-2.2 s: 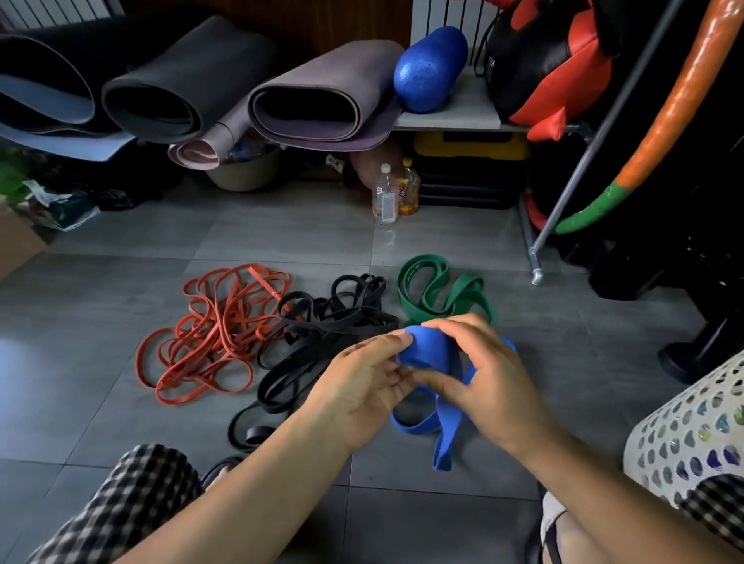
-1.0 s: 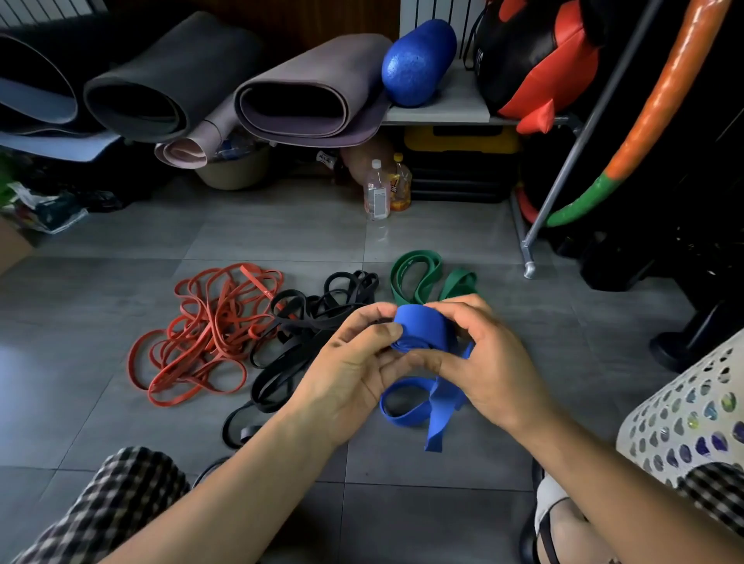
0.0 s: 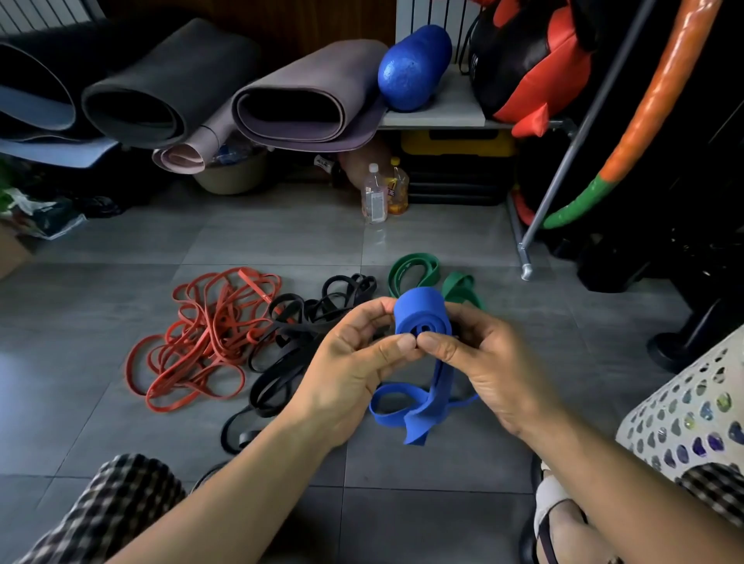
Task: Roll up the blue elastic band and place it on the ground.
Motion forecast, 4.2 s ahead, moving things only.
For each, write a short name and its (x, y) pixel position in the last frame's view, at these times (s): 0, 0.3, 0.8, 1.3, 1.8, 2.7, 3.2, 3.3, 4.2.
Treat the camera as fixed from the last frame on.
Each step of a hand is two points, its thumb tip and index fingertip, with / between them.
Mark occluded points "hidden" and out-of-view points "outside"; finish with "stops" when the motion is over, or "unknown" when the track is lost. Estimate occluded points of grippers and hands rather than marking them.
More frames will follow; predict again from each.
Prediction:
blue elastic band: (422, 317) (418, 347) (423, 305) (424, 320) (422, 305) (429, 300) (422, 275) (420, 275) (411, 279)
left hand: (414, 343)/(410, 309) (419, 363)/(428, 316) (406, 316)/(415, 283) (418, 343)/(423, 298) (411, 317)/(409, 286) (419, 313)/(411, 275) (404, 294)/(396, 258) (401, 290)/(398, 258) (392, 287)/(392, 248)
right hand: (408, 342)/(411, 312) (396, 369)/(406, 333) (411, 330)/(418, 293) (409, 346)/(413, 302) (426, 320)/(419, 286) (426, 316)/(427, 282) (424, 316)/(430, 276) (413, 315)/(427, 275) (414, 311)/(419, 266)

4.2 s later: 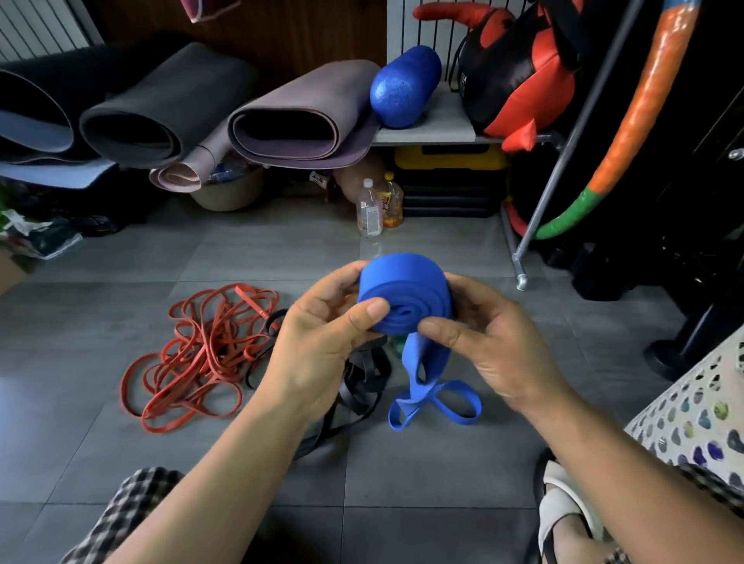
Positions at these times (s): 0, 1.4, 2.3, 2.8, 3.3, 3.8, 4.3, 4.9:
blue elastic band: (405, 297) (410, 335) (408, 312) (400, 302) (406, 346) (405, 287) (402, 343) (408, 300)
left hand: (386, 305)/(386, 267) (398, 339)/(408, 295) (389, 317)/(386, 290) (397, 308)/(384, 275) (402, 356)/(407, 304) (377, 294)/(388, 261) (397, 353)/(397, 305) (397, 305)/(389, 281)
right hand: (409, 329)/(412, 283) (405, 356)/(402, 314) (417, 333)/(412, 309) (411, 328)/(410, 288) (409, 360)/(402, 323) (428, 320)/(418, 286) (413, 363)/(404, 324) (428, 315)/(418, 283)

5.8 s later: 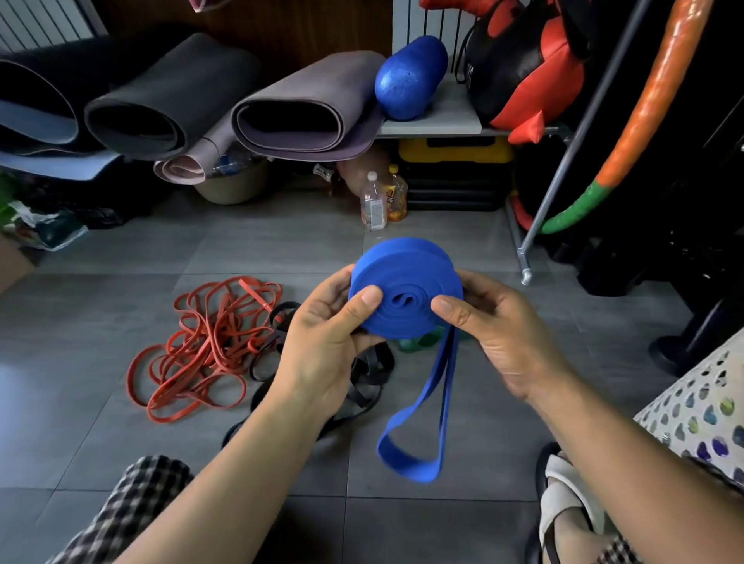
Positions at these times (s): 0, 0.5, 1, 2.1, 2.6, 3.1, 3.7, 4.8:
blue elastic band: (406, 291) (399, 338) (385, 286) (395, 297) (406, 334) (398, 303) (412, 318) (402, 318)
left hand: (378, 292)/(386, 266) (393, 341)/(396, 292) (368, 283)/(379, 267) (373, 296)/(385, 283) (388, 327)/(383, 293) (379, 305)/(376, 294) (384, 309)/(382, 295) (391, 325)/(394, 319)
right hand: (435, 307)/(425, 275) (414, 349)/(407, 311) (415, 318)/(404, 289) (428, 305)/(407, 286) (432, 322)/(422, 294) (428, 303)/(408, 296) (442, 294)/(432, 290) (441, 294)/(442, 286)

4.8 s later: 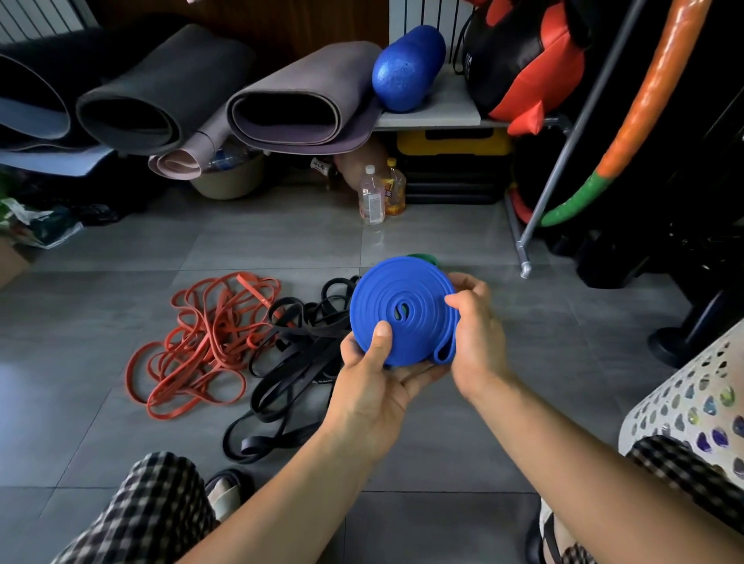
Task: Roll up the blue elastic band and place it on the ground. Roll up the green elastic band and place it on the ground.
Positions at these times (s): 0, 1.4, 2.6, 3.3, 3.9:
blue elastic band: (403, 312) (507, 382) (508, 385) (505, 384) (505, 392)
left hand: (392, 319)/(394, 313) (502, 380)/(497, 386) (517, 399)/(499, 358) (489, 410)/(474, 368) (393, 382)/(385, 362)
right hand: (442, 288)/(442, 279) (527, 398)/(530, 392) (529, 394)/(532, 394) (525, 362)/(541, 372) (401, 350)/(411, 329)

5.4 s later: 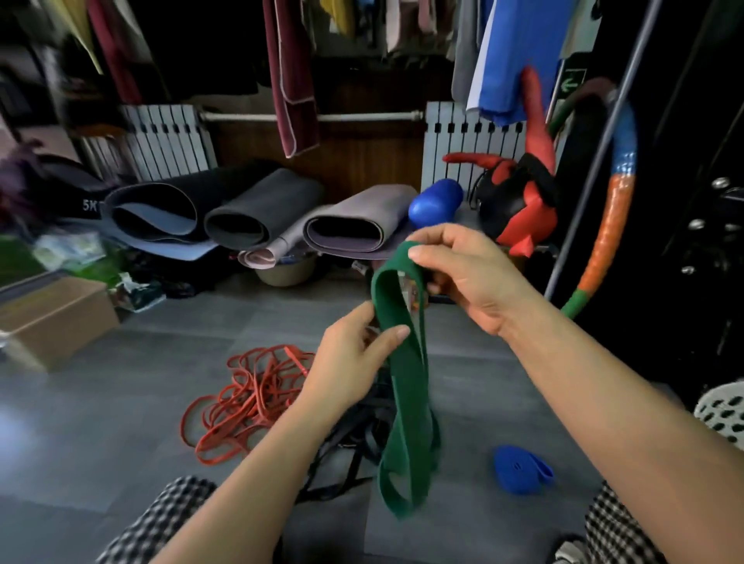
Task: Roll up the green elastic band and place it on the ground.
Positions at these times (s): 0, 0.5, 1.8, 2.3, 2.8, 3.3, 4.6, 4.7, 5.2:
green elastic band: (407, 361) (405, 432) (398, 400) (408, 403) (407, 389) (406, 409) (409, 400) stops
left hand: (405, 326)/(403, 311) (391, 379)/(396, 395) (378, 377)/(376, 370) (401, 416)/(405, 388) (406, 396)/(406, 367) (393, 386)/(396, 380) (395, 377)/(407, 384) (393, 376)/(408, 379) (390, 365)/(409, 373)
right hand: (409, 254)/(406, 244) (408, 376)/(399, 368) (375, 394)/(381, 360) (392, 399)/(384, 368) (393, 381)/(396, 360) (375, 410)/(384, 377) (384, 400)/(381, 363) (385, 399)/(381, 362) (381, 395)/(383, 356)

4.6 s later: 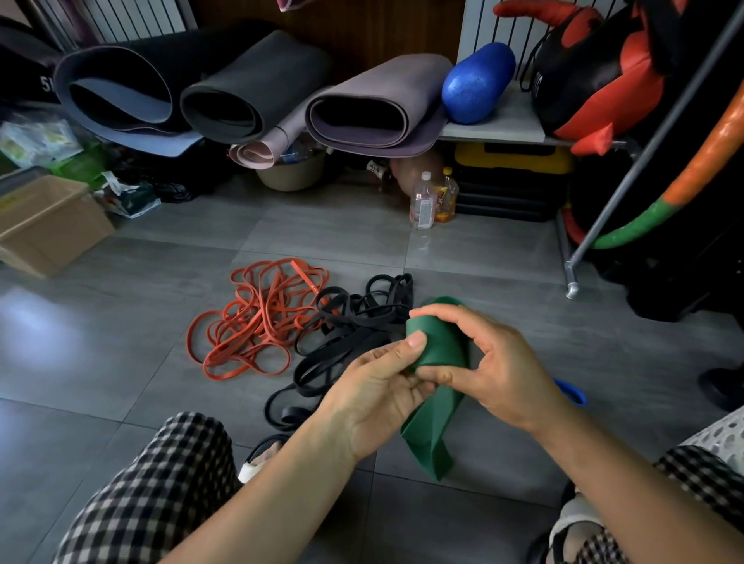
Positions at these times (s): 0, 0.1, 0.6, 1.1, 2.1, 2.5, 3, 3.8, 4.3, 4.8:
green elastic band: (438, 347) (433, 346) (432, 344) (439, 363) (439, 345) (445, 355) (446, 320) (443, 341) (445, 311) (442, 327)
left hand: (427, 334)/(443, 340) (425, 333)/(445, 334) (424, 321)/(448, 326) (421, 348)/(428, 354) (420, 334)/(429, 320) (433, 391)/(442, 336) (448, 346)/(440, 304) (443, 370)/(443, 316) (437, 322)/(435, 294) (435, 361)/(435, 308)
right hand: (412, 372)/(407, 311) (413, 373)/(408, 311) (409, 374)/(411, 305) (411, 380)/(412, 335) (426, 369)/(432, 320) (435, 386)/(427, 338) (445, 361)/(442, 297) (426, 381)/(426, 315) (451, 343)/(449, 293) (432, 367)/(442, 293)

